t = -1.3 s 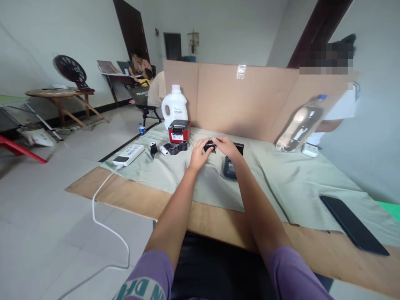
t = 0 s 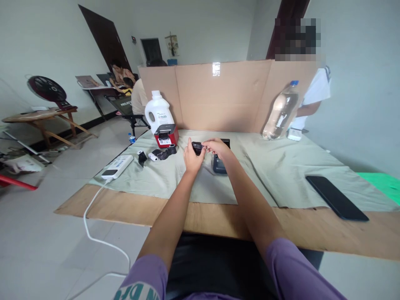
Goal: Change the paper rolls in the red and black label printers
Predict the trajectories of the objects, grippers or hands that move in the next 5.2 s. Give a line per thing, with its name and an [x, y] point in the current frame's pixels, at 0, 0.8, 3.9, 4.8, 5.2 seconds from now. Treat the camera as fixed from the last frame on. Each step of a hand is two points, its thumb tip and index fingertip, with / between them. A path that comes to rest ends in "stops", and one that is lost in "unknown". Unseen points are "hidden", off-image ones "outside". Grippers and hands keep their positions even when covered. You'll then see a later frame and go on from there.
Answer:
black paper roll with white core: [198, 148] [205, 146] [168, 159] stops
black paper roll with white core: [171, 151] [171, 151] [182, 143] [222, 154] [222, 154]
left hand: [205, 147]/[192, 138] [202, 147]/[203, 140] unknown
right hand: [201, 144]/[204, 146] [206, 143]/[208, 147] [181, 140]/[179, 139] [220, 147]/[219, 149] [221, 149]/[218, 151]

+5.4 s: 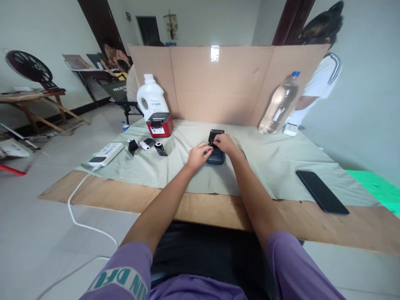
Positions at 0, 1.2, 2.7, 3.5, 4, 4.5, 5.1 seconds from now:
small black label printer: [216, 154] [215, 153] [219, 148] [260, 133] stops
red label printer with black lid: [159, 125] [159, 125] [159, 125] [159, 125] [159, 125] [162, 123] [215, 134]
left hand: [211, 150]/[214, 149] [205, 150]/[212, 144] [203, 157]/[210, 149] [204, 160]/[212, 160] [149, 120]/[146, 118] [153, 120]/[153, 119] [204, 135]/[203, 132]
right hand: [215, 143]/[213, 143] [222, 147]/[221, 143] [213, 157]/[224, 146] [254, 139]/[271, 133] [188, 129]/[191, 120] unknown

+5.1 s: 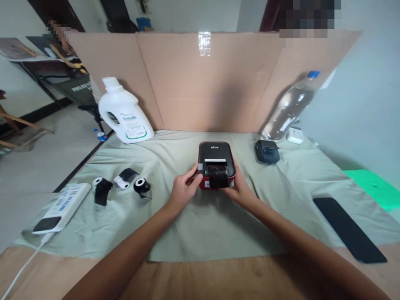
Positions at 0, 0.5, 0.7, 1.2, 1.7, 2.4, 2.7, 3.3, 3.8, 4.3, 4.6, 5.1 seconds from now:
red label printer with black lid: [216, 165] [215, 173] [216, 174] [217, 174] [216, 174] [215, 173] [214, 174] [214, 178] [215, 166] [212, 168] stops
black paper roll with white core: hidden hidden hidden hidden hidden [215, 175] [214, 169] [201, 150] [133, 135] [140, 151] [144, 157] [146, 158]
left hand: [202, 174]/[199, 162] [201, 186]/[196, 172] [202, 188]/[196, 172] [202, 191]/[199, 176] [206, 190]/[202, 179] [204, 194]/[202, 177] [204, 194]/[202, 177] [205, 196]/[203, 176] [203, 198]/[206, 185] unknown
right hand: [217, 186]/[229, 156] [217, 194]/[231, 165] [217, 195]/[232, 166] [217, 197]/[234, 166] [218, 196]/[232, 166] [235, 165]/[226, 159] [219, 170]/[209, 168] [207, 152]/[200, 143] [138, 134]/[140, 127] [144, 155]/[142, 145] [148, 161]/[147, 150] [148, 185]/[132, 188]

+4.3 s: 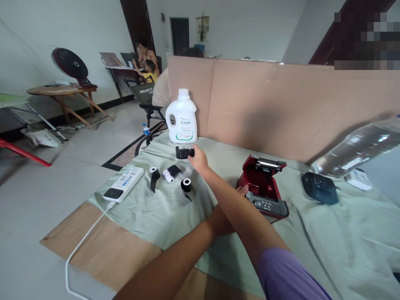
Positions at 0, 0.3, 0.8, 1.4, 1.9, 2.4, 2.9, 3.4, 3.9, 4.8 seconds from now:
red label printer with black lid: [264, 189] [263, 190] [264, 192] [269, 194] [277, 206] [277, 206] [277, 206] [273, 201] [270, 201] [264, 197]
black paper roll with white core: [186, 185] [186, 185] [186, 186] [209, 185] [273, 184] [281, 184] [292, 191] [274, 196] [267, 194] [255, 194]
right hand: [190, 157]/[190, 148] [191, 163]/[192, 153] [192, 187]/[179, 184] [218, 189]/[206, 172] [284, 188]/[274, 174] [286, 184]/[279, 175] [291, 182]/[284, 176] [273, 189]/[256, 186] [270, 189]/[254, 185] [294, 195]/[279, 185]

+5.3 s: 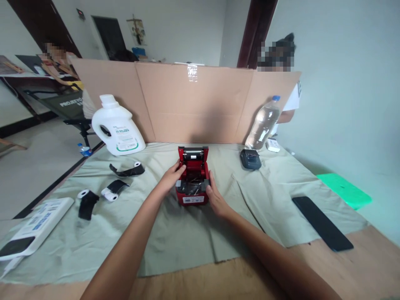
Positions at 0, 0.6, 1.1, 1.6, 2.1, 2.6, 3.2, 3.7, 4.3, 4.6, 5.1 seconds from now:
left hand: [188, 165]/[187, 160] [176, 154]/[177, 155] [180, 155]/[176, 161] [180, 155]/[177, 161] [180, 156]/[177, 161] [181, 155]/[177, 161] [180, 158]/[177, 162] [180, 175]/[184, 160] [181, 177]/[183, 160] [177, 174]/[179, 159] [141, 168]/[140, 163]
right hand: [207, 185]/[210, 167] [257, 160]/[257, 157] [256, 160]/[257, 155] [256, 160]/[256, 155] [257, 160]/[257, 155] [256, 160]/[256, 155] [254, 159]/[257, 156] [256, 159]/[263, 153] [205, 176]/[201, 161] [206, 174]/[202, 166] [208, 175]/[203, 168]

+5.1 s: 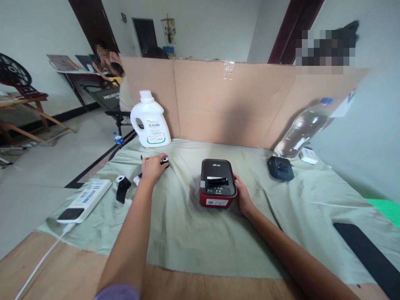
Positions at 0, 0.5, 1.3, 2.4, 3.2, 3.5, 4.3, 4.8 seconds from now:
small black label printer: [281, 169] [281, 169] [281, 169] [281, 169] [277, 168] [231, 189] [230, 196] [230, 196]
red label printer with black lid: [217, 182] [217, 182] [184, 143] hidden [164, 152] stops
black paper roll with white core: [163, 162] [168, 178] stops
left hand: [168, 163]/[167, 158] [173, 180]/[168, 173] [165, 141]/[173, 145] unknown
right hand: [235, 179]/[229, 171] [235, 180]/[229, 171] [180, 151]/[192, 127] [189, 165]/[192, 151] [270, 175]/[285, 168] [225, 203]/[237, 182] [224, 207]/[240, 183] [234, 181]/[235, 184]

